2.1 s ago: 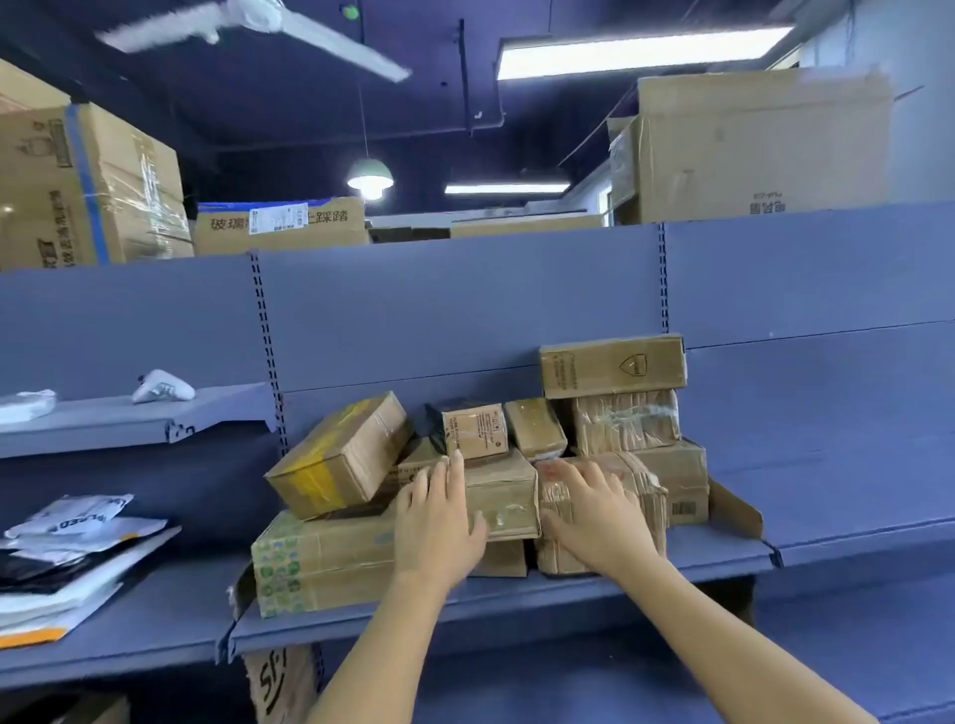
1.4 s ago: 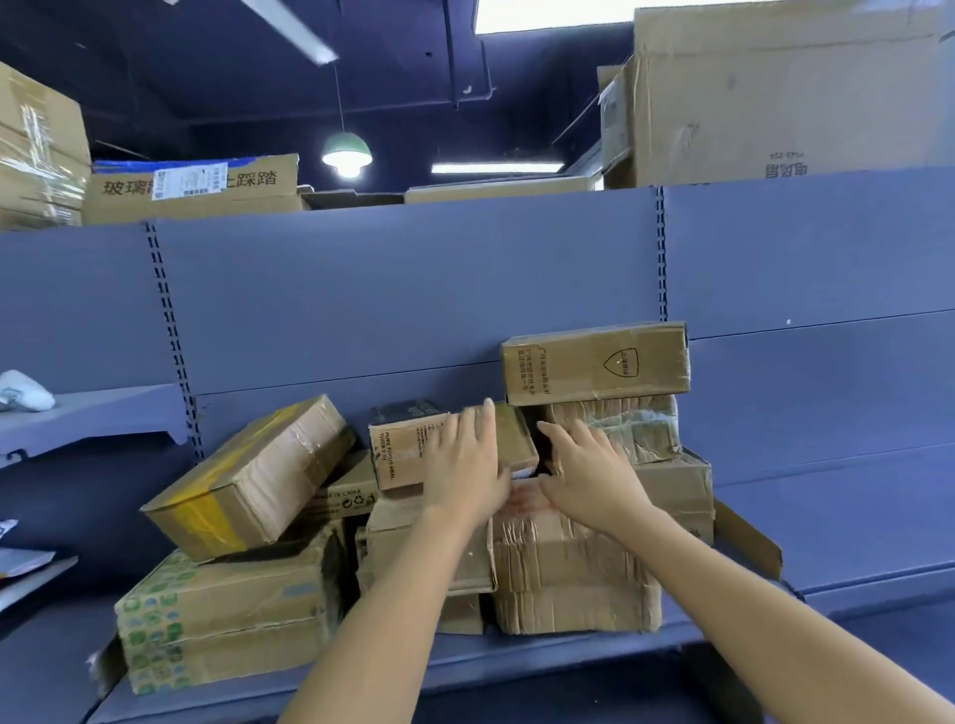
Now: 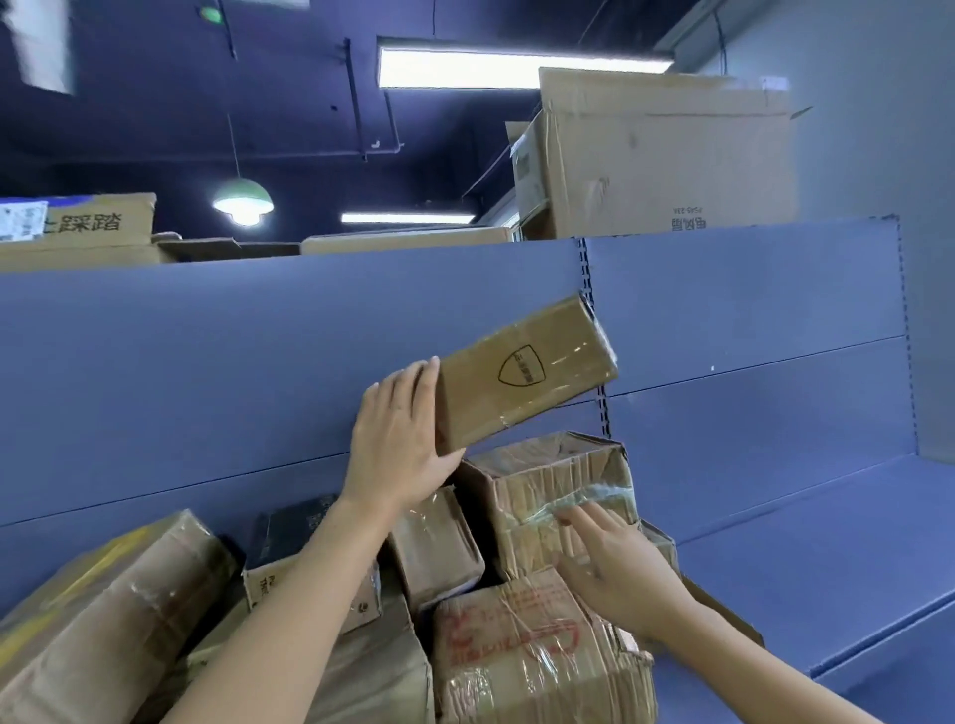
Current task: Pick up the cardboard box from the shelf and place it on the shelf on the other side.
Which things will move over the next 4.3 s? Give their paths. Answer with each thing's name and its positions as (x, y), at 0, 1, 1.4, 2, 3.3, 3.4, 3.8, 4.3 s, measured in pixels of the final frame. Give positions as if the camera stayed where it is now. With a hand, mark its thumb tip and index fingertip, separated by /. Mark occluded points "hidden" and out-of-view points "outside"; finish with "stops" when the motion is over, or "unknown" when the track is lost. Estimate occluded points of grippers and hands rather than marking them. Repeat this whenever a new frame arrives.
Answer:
brown cardboard box with handling symbols: (519, 375) (483, 391) (695, 466) outside outside outside (934, 512) (918, 507)
left hand: (464, 456)/(429, 364) (375, 463)/(362, 403) (584, 445)/(561, 442) (927, 695)/outside (896, 551)/(916, 567) (854, 560)/(883, 571) (791, 589)/(814, 588) (796, 567)/(800, 554)
right hand: (551, 544)/(549, 501) (590, 444)/(579, 397) (840, 536)/(820, 462) outside outside outside outside/(926, 498) (943, 540)/(887, 504)

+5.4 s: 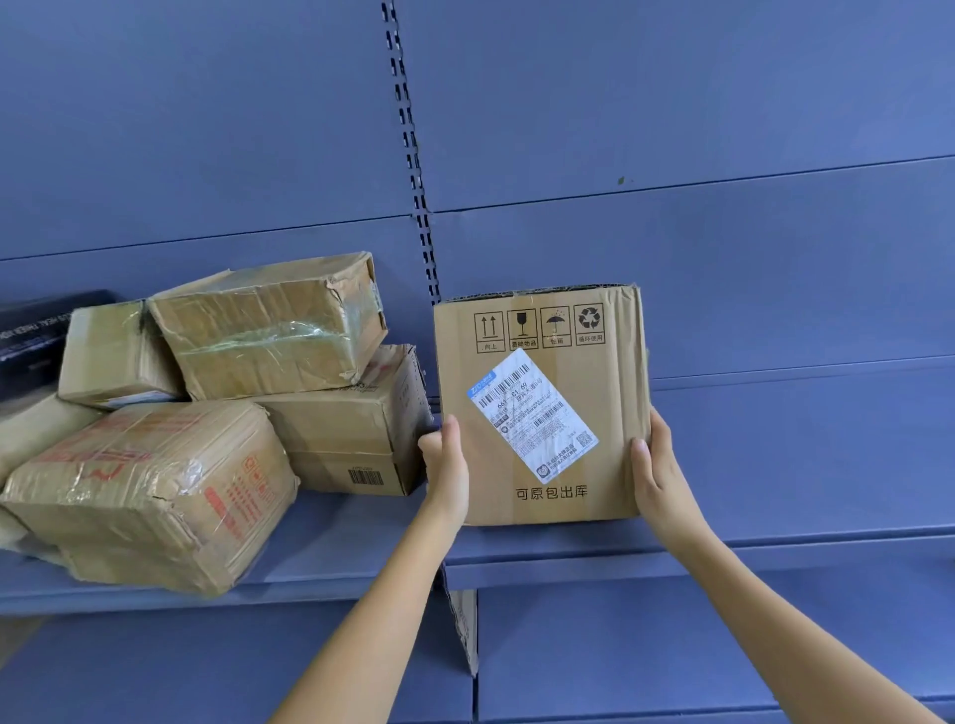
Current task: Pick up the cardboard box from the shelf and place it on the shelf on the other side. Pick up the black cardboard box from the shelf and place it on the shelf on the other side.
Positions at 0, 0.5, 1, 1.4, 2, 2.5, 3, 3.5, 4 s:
brown cardboard box with handling symbols: (543, 406) (534, 389) (536, 389) (528, 374) (519, 355) (518, 355) (518, 354) (522, 351) (505, 350)
left hand: (451, 412)/(450, 437) (453, 398)/(454, 416) (441, 310)/(447, 360) (453, 287)/(465, 339) (446, 278)/(435, 319) (445, 280)/(437, 322) (444, 278)/(427, 319) (442, 273)/(426, 316) (259, 412)/(283, 446)
right hand: (636, 435)/(638, 395) (632, 442)/(621, 405) (602, 369)/(613, 371) (591, 339)/(602, 362) (577, 328)/(589, 348) (578, 330)/(588, 348) (576, 329)/(587, 346) (575, 306)/(625, 301) (323, 413)/(332, 371)

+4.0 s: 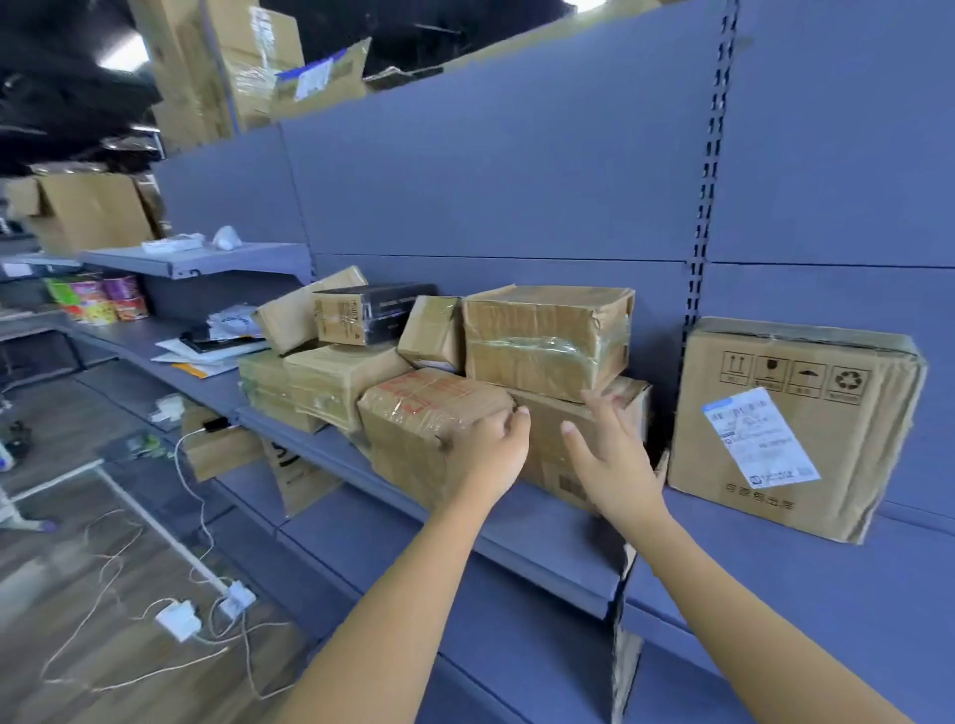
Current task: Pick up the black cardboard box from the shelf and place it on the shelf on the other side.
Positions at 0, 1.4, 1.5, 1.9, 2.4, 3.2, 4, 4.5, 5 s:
black cardboard box with gold lettering: (370, 312) (370, 312) (370, 312) (367, 315) (370, 313) (322, 272) (349, 294) (380, 316) (451, 354)
left hand: (518, 403)/(524, 435) (311, 343)/(290, 329) (312, 328)/(288, 315) (293, 276)/(316, 300) (321, 282)/(339, 296) (280, 297)/(313, 291) (248, 317)/(296, 287) (271, 348)/(301, 301) (347, 369)/(411, 377)
right hand: (564, 420)/(579, 388) (365, 341)/(377, 316) (363, 328)/(379, 305) (380, 284)/(400, 294) (355, 292)/(382, 297) (250, 300)/(303, 268) (308, 327)/(333, 310) (313, 333)/(389, 318) (367, 372)/(450, 366)

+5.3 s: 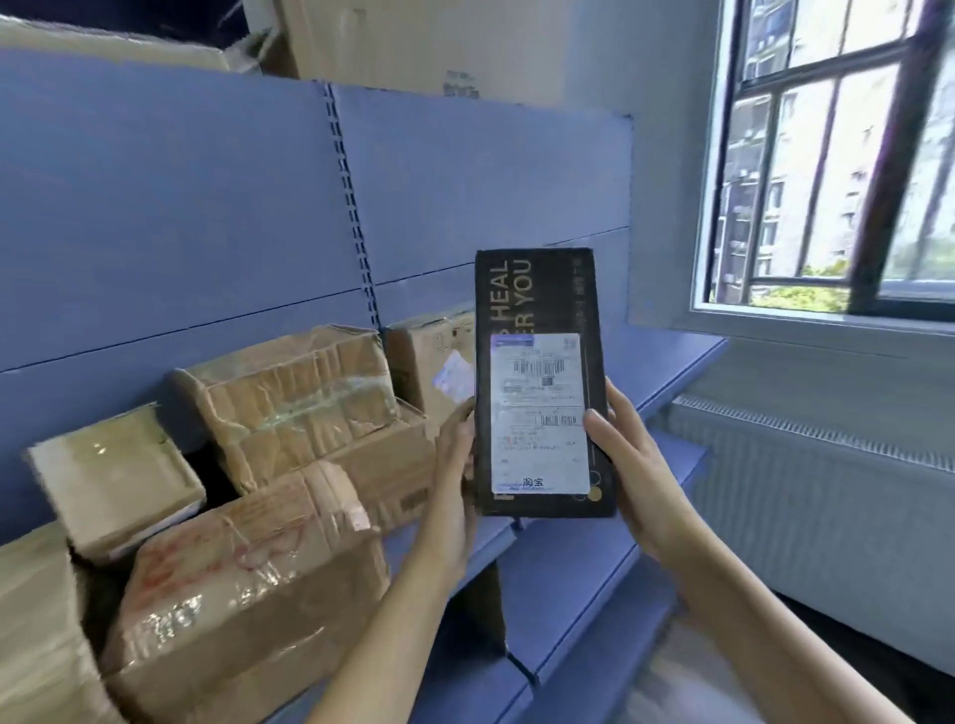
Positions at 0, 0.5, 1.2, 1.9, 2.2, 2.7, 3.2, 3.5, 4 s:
black cardboard box with gold lettering: (542, 384) (737, 407) (773, 390) (652, 350) (598, 354) (574, 371) (547, 369) (528, 363) (501, 358)
left hand: (483, 421)/(491, 415) (695, 404)/(696, 397) (742, 364)/(735, 370) (638, 337)/(629, 340) (605, 339)/(580, 342) (591, 369)/(584, 362) (551, 349)/(541, 361) (529, 361)/(532, 367) (510, 366)/(511, 376)
right hand: (576, 410)/(582, 368) (783, 432)/(774, 398) (814, 397)/(802, 377) (689, 341)/(669, 338) (638, 345)/(614, 335) (623, 357)/(596, 350) (595, 345)/(569, 352) (578, 342)/(554, 348) (540, 357)/(530, 352)

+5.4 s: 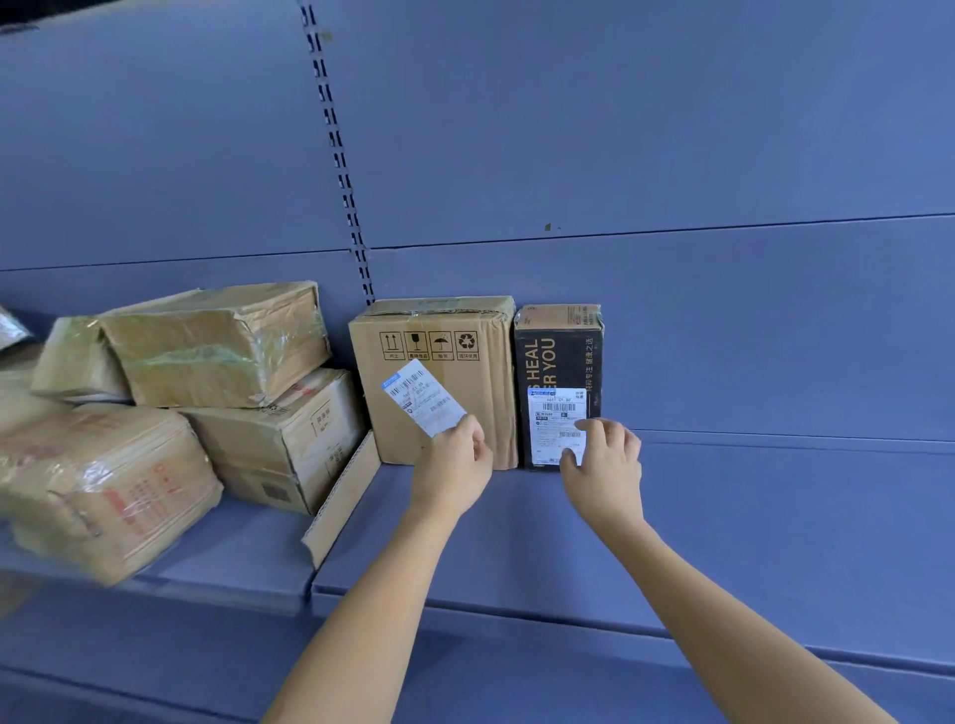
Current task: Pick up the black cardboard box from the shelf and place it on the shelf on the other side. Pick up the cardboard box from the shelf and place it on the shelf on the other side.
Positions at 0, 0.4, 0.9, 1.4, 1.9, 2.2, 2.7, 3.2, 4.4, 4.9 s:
left hand: (476, 444)/(478, 444) (354, 495)/(356, 490) (57, 543)/(65, 534) outside outside outside outside outside outside outside
right hand: (572, 448)/(581, 422) (441, 493)/(446, 469) (170, 531)/(178, 488) outside/(12, 478) outside outside outside outside outside outside

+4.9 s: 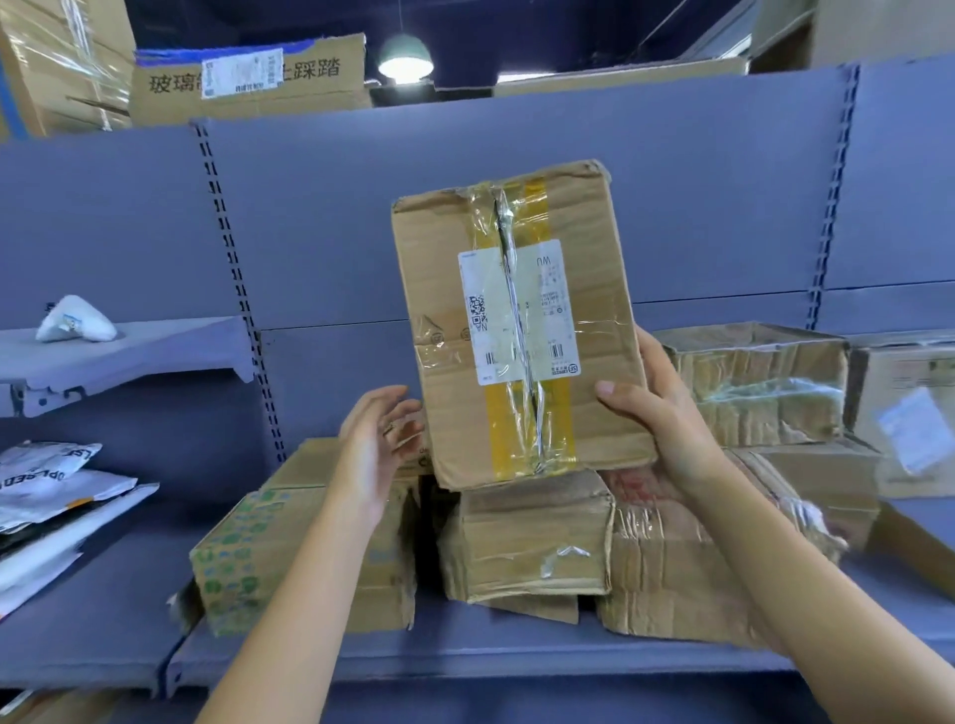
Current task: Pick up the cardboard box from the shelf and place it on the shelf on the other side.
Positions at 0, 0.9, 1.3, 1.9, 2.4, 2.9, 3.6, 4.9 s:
cardboard box with yellow tape: (522, 325) outside hidden hidden hidden hidden hidden outside
left hand: (403, 393)/(408, 396) (787, 521)/(815, 536) outside unknown
right hand: (596, 393)/(601, 323) outside unknown

